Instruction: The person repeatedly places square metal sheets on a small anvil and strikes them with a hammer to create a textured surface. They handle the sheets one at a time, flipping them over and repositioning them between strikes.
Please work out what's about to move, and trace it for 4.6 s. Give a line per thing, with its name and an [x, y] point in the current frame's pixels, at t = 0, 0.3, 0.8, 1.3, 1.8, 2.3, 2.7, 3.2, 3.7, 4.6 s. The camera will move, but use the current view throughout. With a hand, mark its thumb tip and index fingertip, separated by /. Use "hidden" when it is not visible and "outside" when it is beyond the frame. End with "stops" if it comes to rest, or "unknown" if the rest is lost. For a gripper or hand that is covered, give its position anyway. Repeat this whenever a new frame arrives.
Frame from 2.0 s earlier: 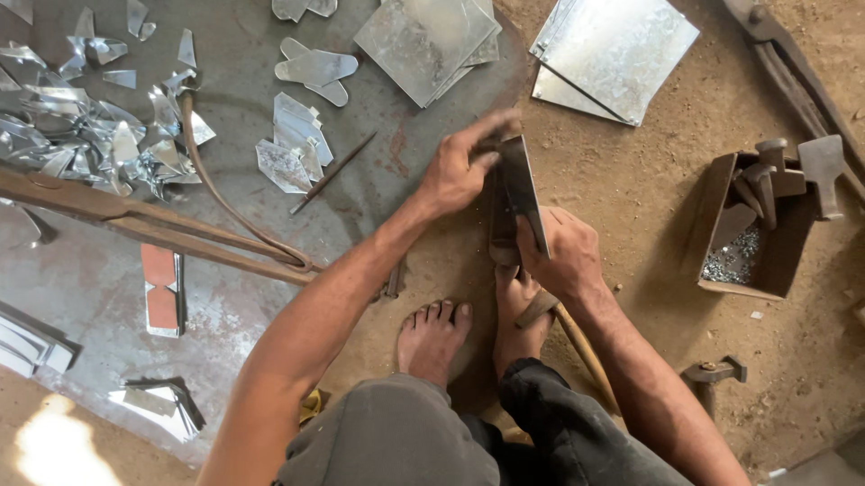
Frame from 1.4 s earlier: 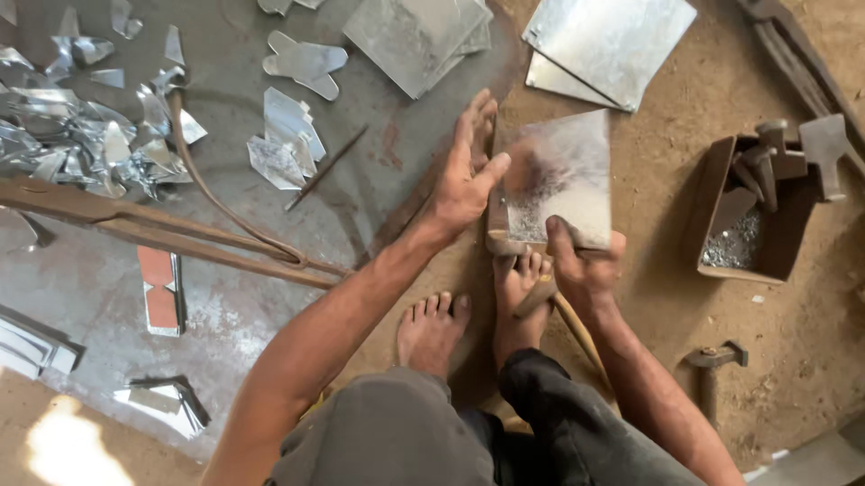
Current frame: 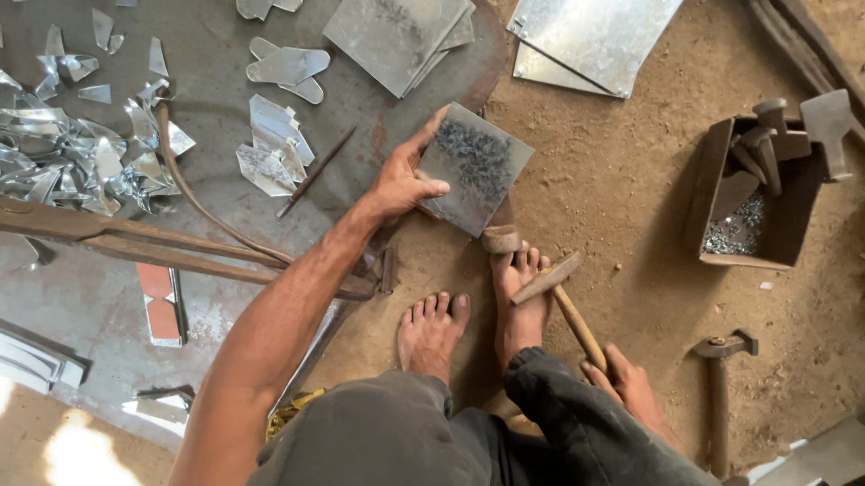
wooden-handled hammer: [573, 317] [592, 291] [568, 288] [551, 244] [572, 283] [555, 235] [556, 258] [547, 233] [563, 267] [541, 235]
left hand: [444, 194]/[446, 115] [441, 190]/[446, 112] [444, 189]/[448, 113] [440, 185]/[444, 109] [436, 185]/[441, 114] [436, 180]/[441, 107] [435, 182]/[440, 111] [435, 179]/[439, 107] [436, 179]/[441, 107] [436, 172]/[441, 101]
right hand: [586, 366]/[595, 364] [602, 344]/[613, 349] [587, 310]/[589, 300] [575, 297]/[596, 301] [581, 304]/[586, 296] [574, 293]/[589, 297] [571, 296]/[581, 293] [566, 288]/[586, 297] [575, 300]/[583, 298] [564, 292]/[584, 297]

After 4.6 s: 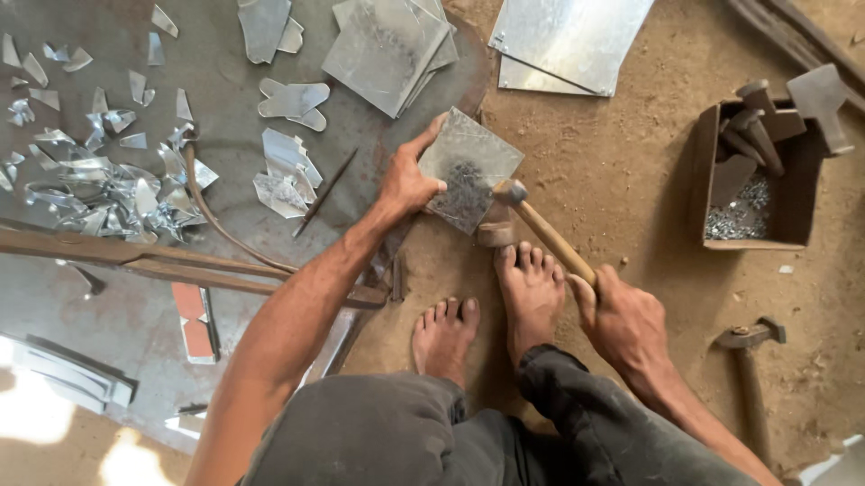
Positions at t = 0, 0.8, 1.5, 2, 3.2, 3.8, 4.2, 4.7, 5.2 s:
wooden-handled hammer: [547, 235] [623, 257] [582, 308] [582, 308] [585, 255] [546, 228] [550, 220] [575, 262] [550, 219]
left hand: [440, 183]/[439, 116] [447, 181]/[449, 111] [443, 191]/[445, 113] [437, 187]/[431, 108] [446, 186]/[456, 110] stops
right hand: [575, 291]/[597, 295] [540, 266]/[559, 260] [716, 218]/[738, 203] [751, 195]/[750, 197] [605, 311]/[617, 315] [579, 281]/[595, 280] [580, 273]/[603, 280] [582, 285]/[594, 277] [578, 269]/[598, 267]

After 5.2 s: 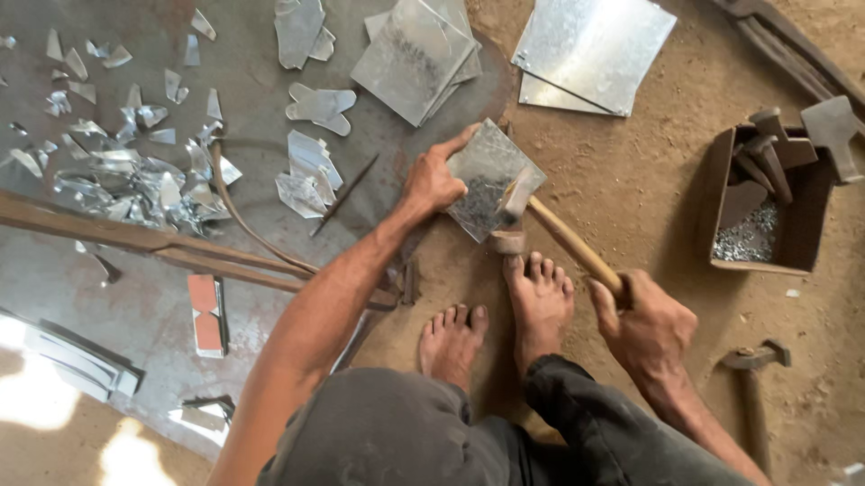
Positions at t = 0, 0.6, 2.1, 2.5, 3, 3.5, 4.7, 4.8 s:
wooden-handled hammer: [561, 232] [600, 221] [578, 307] [578, 302] [583, 307] [596, 326] stops
square metal sheet: [492, 180] [499, 176] [552, 80] stops
square metal sheet: [412, 61] [412, 61] [412, 61] [427, 59] [421, 58] [558, 225] [538, 201] [520, 207]
left hand: [456, 186]/[474, 122] [462, 183]/[487, 126] [478, 309]/[468, 295] [439, 104]/[386, 6] [422, 129]/[373, 29] [492, 178]/[559, 211] [524, 274]/[526, 252] [502, 273]/[496, 253]
right hand: [587, 283]/[606, 282] [569, 281]/[573, 269] [572, 333]/[578, 325] [577, 325]/[579, 314] [586, 314]/[587, 307] [532, 250]/[534, 244] [538, 229]/[540, 237] [524, 234]/[528, 231]

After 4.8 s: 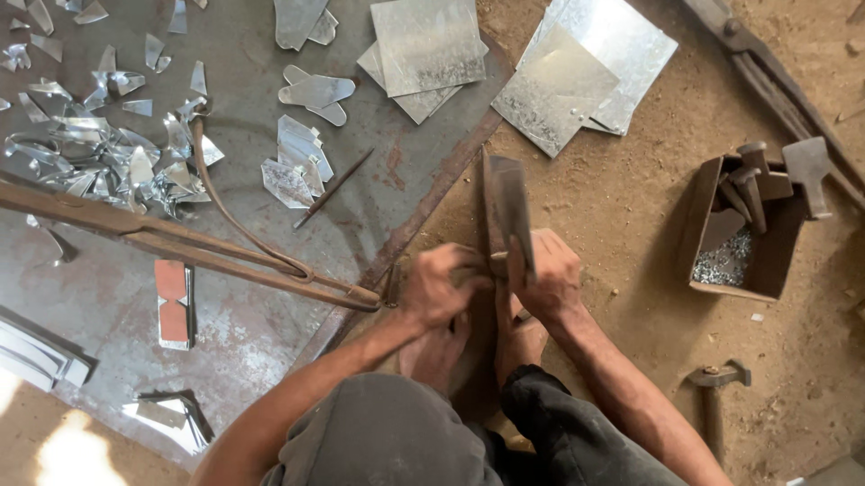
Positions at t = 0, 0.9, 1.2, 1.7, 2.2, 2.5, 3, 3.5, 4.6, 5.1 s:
wooden-handled hammer: [524, 316] [524, 316] [524, 316] [524, 316] [524, 316] [524, 316] [524, 316] [524, 316] [590, 332] [552, 265]
square metal sheet: [511, 216] [547, 215] [517, 220] [472, 222] [438, 193] [448, 191] [456, 188] [487, 176] [470, 196] [478, 191]
left hand: [487, 279]/[482, 259] [503, 224]/[478, 160] [495, 246]/[473, 182] [485, 258]/[447, 184] [427, 209]/[415, 141] [430, 212]/[422, 141] [433, 210]/[425, 136] [446, 200]/[445, 155] [445, 215]/[444, 139] [451, 207]/[447, 137]
right hand: [512, 243]/[516, 239] [536, 244]/[529, 246] [520, 269]/[552, 237] [485, 285]/[555, 230] [689, 266]/[717, 262] [703, 272]/[710, 261] [818, 259]/[807, 270] [714, 209]/[708, 208] [600, 375]/[607, 376] [571, 303]/[582, 306]

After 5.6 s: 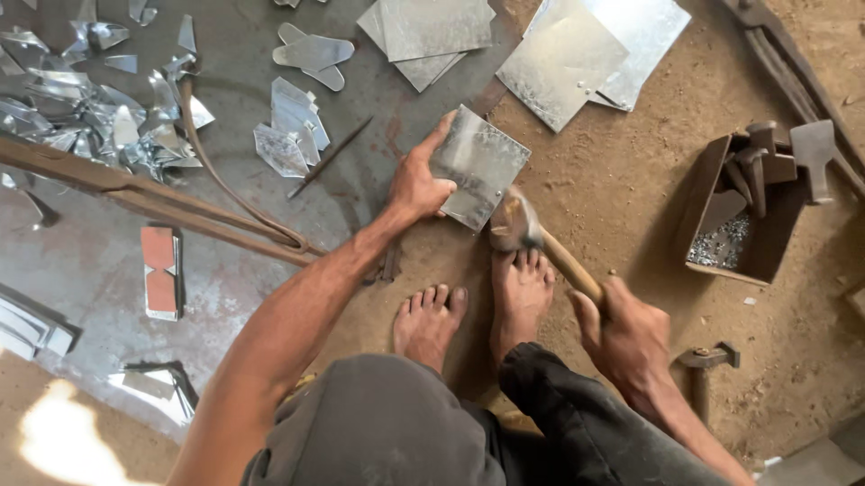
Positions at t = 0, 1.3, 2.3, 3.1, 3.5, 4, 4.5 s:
wooden-handled hammer: [558, 254] [578, 313] [577, 259] [586, 255] [550, 234] [670, 320] [610, 325]
square metal sheet: [477, 166] [453, 150] [484, 168] [488, 166] [489, 167] [489, 168] [536, 98]
left hand: [448, 183]/[452, 109] [432, 175]/[426, 97] [458, 181]/[476, 104] [453, 178]/[469, 114] [457, 175]/[471, 106] [456, 179]/[471, 114] [511, 120]/[519, 28]
right hand: [573, 280]/[586, 278] [535, 211]/[530, 198] [579, 296]/[592, 295] [573, 281]/[582, 274] [559, 274]/[579, 278] [582, 266]/[583, 267] [610, 330]/[610, 319]

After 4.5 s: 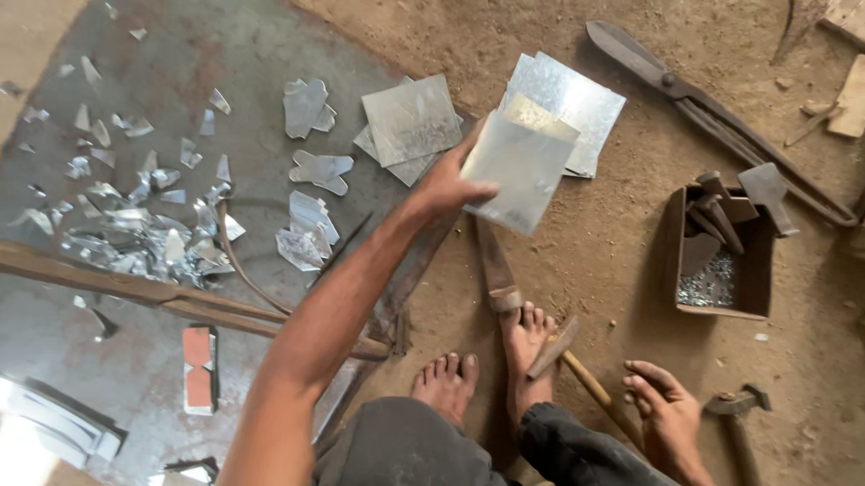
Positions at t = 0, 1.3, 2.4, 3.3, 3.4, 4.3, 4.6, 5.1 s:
wooden-handled hammer: [585, 379] [585, 379] [585, 379] [585, 379] [585, 379] [527, 292] [523, 300] [540, 298]
square metal sheet: [515, 171] [530, 132] stops
square metal sheet: [412, 120] [518, 255] [511, 246] [459, 231] [453, 229] [468, 244] stops
left hand: [495, 193]/[490, 120] [537, 231]/[537, 227] [484, 259]/[465, 210] [449, 258]/[419, 194] [437, 254]/[418, 186] [450, 262]/[447, 199] stops
right hand: [635, 381]/[633, 369] [525, 276]/[530, 276] [510, 264]/[520, 250] [548, 325]/[574, 283] [571, 372]/[595, 340] [566, 333]/[583, 344] [570, 343]/[578, 328] [568, 334]/[580, 336]

